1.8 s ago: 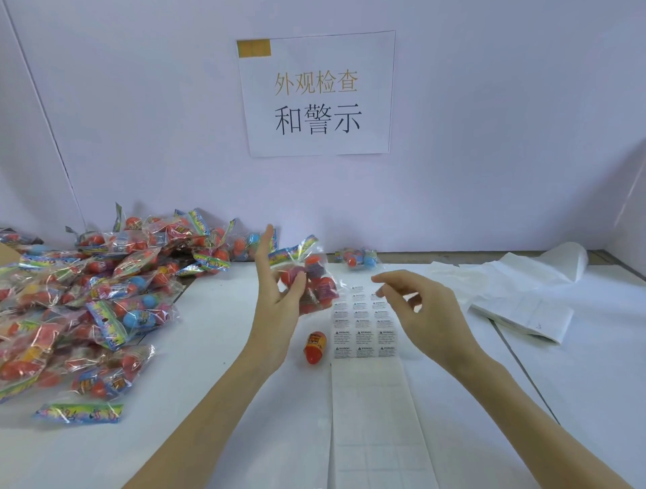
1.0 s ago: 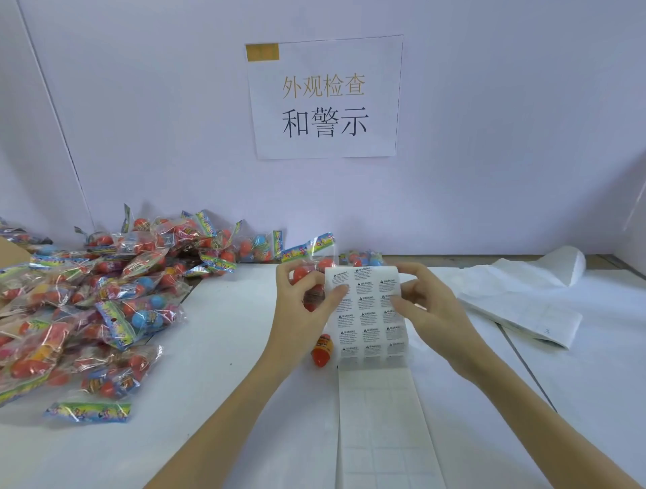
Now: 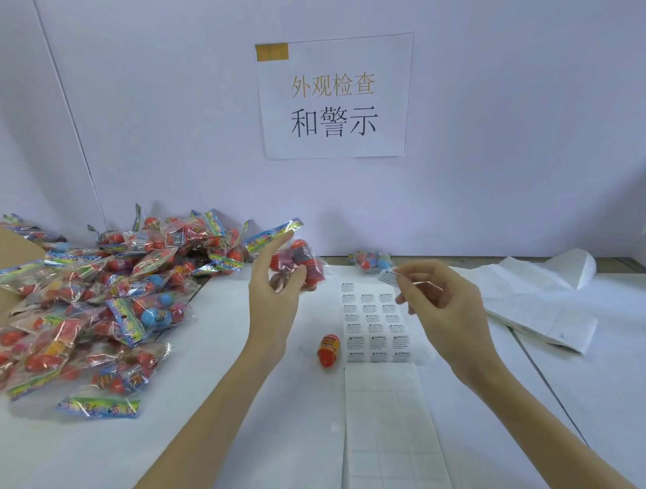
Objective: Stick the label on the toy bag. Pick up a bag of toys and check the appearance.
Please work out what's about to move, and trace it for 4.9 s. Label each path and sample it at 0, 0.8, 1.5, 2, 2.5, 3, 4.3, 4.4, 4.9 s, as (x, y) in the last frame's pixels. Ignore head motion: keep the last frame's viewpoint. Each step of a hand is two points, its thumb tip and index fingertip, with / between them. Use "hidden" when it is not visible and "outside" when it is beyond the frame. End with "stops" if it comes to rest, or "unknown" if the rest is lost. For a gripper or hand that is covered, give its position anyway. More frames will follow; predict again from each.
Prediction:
clear bag of toy eggs: (290, 259) (352, 279) (481, 201) hidden hidden hidden hidden hidden hidden
small warning label: (389, 277) (374, 304) hidden hidden hidden hidden hidden hidden hidden
clear bag of toy eggs: hidden hidden hidden hidden (160, 222) (220, 237) (259, 246) stops
clear bag of toy eggs: hidden hidden hidden hidden hidden (299, 252) (352, 250) stops
clear bag of toy eggs: hidden hidden hidden hidden hidden (219, 285) (226, 313) stops
clear bag of toy eggs: hidden hidden hidden hidden hidden (189, 269) (238, 280) stops
left hand: (302, 270)/(297, 235) (368, 300)/(364, 257) (340, 276)/(341, 249) (277, 253)/(253, 238) (240, 262)/(218, 233) (320, 279)/(308, 245) (325, 284)/(320, 271) (326, 286)/(320, 268) (298, 280)/(294, 281)
right hand: (402, 281)/(398, 276) (381, 302)/(382, 270) (496, 220)/(455, 219) (434, 255)/(406, 265) (413, 270)/(384, 280) (423, 268)/(397, 276) (400, 305)/(391, 292) (398, 311)/(390, 295) (428, 305)/(415, 293)

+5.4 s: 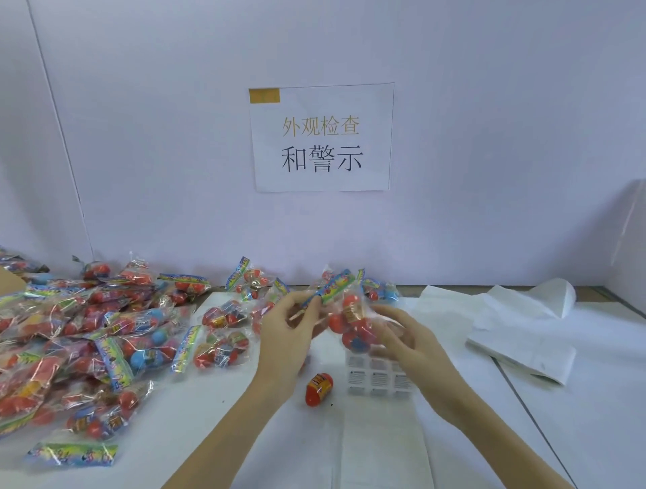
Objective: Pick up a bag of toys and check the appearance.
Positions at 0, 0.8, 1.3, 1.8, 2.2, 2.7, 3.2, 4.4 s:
clear bag of toy eggs: (348, 313) (368, 350) (375, 367) (373, 358) (374, 349) (359, 326) (355, 314) (366, 324)
left hand: (317, 301)/(324, 301) (344, 307)/(355, 320) (352, 315)/(359, 322) (344, 317)/(351, 327) (348, 315)/(355, 320) (324, 301)/(331, 306) (319, 298)/(328, 295) (330, 316)/(337, 317)
right hand: (371, 322)/(365, 309) (399, 307)/(369, 331) (373, 333)/(372, 338) (389, 309)/(363, 325) (373, 333)/(364, 330) (383, 312)/(363, 334) (388, 314)/(376, 331) (383, 320)/(374, 322)

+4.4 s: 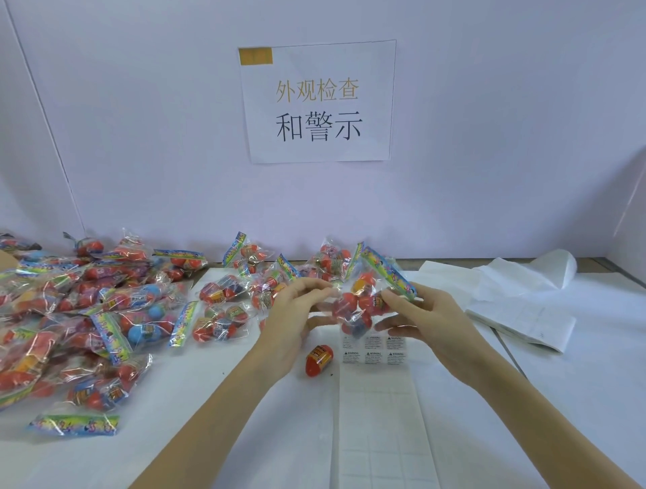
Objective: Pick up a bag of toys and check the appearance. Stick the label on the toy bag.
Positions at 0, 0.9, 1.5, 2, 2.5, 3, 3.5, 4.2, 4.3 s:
white strip of warning labels: (372, 343) (372, 343) (372, 343) (372, 343) (372, 343) (372, 343) (372, 343) (360, 316) (361, 315)
clear bag of toy eggs: (365, 295) (344, 301) (343, 281) (348, 280) (354, 298) (339, 293) (297, 287) (308, 284) (309, 285)
small warning label: hidden hidden hidden hidden hidden hidden (345, 298) (338, 269) (341, 268)
left hand: (329, 288)/(336, 289) (324, 276)/(330, 291) (342, 289)/(332, 278) (362, 300)/(333, 249) (357, 287)/(355, 274) (336, 277)/(339, 278) (283, 270)/(305, 258) (337, 284)/(334, 279) (339, 283)/(336, 285)
right hand: (383, 291)/(374, 294) (375, 298)/(357, 323) (377, 302)/(360, 293) (372, 312)/(371, 287) (357, 324)/(353, 297) (368, 311)/(368, 314) (382, 306)/(390, 283) (386, 309)/(383, 278) (391, 296)/(404, 268)

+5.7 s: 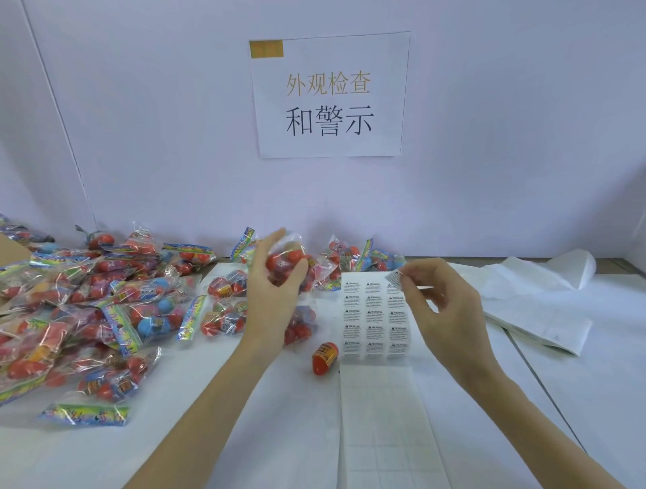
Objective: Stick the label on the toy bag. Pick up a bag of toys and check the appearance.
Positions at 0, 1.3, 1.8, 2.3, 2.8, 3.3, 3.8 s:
clear bag of toy eggs: (291, 264) (343, 267) (352, 275) (370, 296) hidden hidden hidden
clear bag of toy eggs: (279, 282) (279, 282) (279, 282) (279, 282) (284, 286) (348, 286) (384, 310)
small warning label: (395, 279) (374, 291) hidden hidden hidden hidden hidden
left hand: (306, 261)/(288, 230) (365, 290)/(350, 248) (369, 289)/(353, 246) (352, 274)/(351, 239) (298, 292)/(282, 270) (358, 301)/(343, 259) (356, 289)/(356, 288)
right hand: (405, 281)/(401, 277) (388, 288)/(388, 281) (377, 292)/(374, 285) (389, 286)/(377, 307) (436, 254)/(390, 257) (400, 274)/(384, 266) (400, 281)/(385, 278)

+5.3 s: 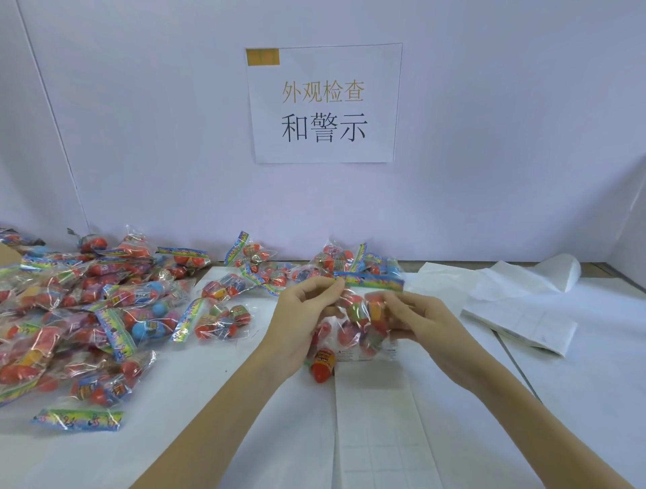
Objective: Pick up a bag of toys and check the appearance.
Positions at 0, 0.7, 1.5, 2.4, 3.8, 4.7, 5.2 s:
white strip of warning labels: (365, 353) (365, 353) (365, 353) (365, 353) (365, 353) (364, 327) (367, 324)
clear bag of toy eggs: (365, 314) (367, 321) (353, 287) (356, 313) (296, 265) (331, 270) (333, 268)
left hand: (344, 285)/(348, 291) (346, 280)/(335, 307) (320, 267)/(335, 271) (331, 274)/(336, 281) (297, 273)/(321, 272) (345, 286)/(347, 298) (353, 292)/(353, 298)
right hand: (381, 295)/(363, 300) (392, 282)/(362, 315) (384, 307)/(373, 285) (394, 282)/(367, 293) (379, 320)/(384, 280) (385, 300)/(383, 292) (391, 295)/(386, 282)

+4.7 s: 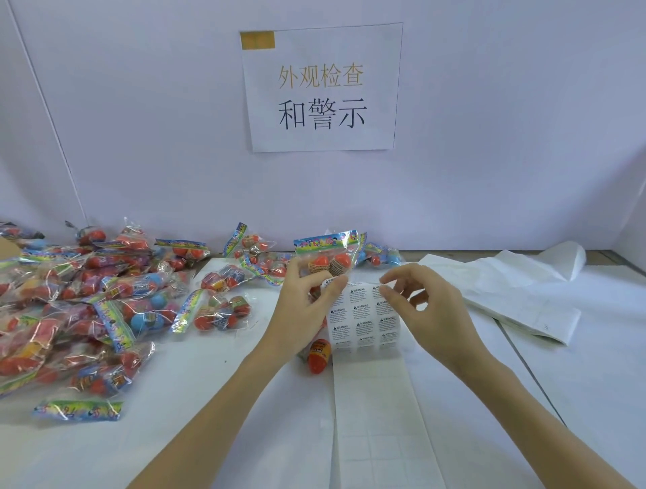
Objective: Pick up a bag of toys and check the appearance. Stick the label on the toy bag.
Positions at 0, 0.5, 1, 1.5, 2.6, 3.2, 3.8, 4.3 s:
white strip of warning labels: (362, 317) (365, 313) (369, 331) (367, 323) (381, 384) stops
clear bag of toy eggs: (329, 259) (331, 257) (354, 268) (339, 261) (347, 258) (347, 263) (388, 270) hidden
small warning label: hidden hidden hidden (353, 293) (367, 286) (364, 286) hidden hidden
left hand: (343, 276)/(346, 288) (352, 282)/(352, 288) (358, 286)/(371, 300) (340, 278)/(353, 301) (355, 287)/(366, 263) (355, 281)/(362, 258) (337, 261)/(320, 226) (335, 323)/(332, 305)
right hand: (385, 290)/(383, 282) (391, 284)/(385, 271) (370, 299)/(362, 288) (368, 299)/(365, 296) (377, 284)/(383, 262) (386, 271)/(390, 262) (405, 260)/(393, 279) (444, 239)/(401, 242)

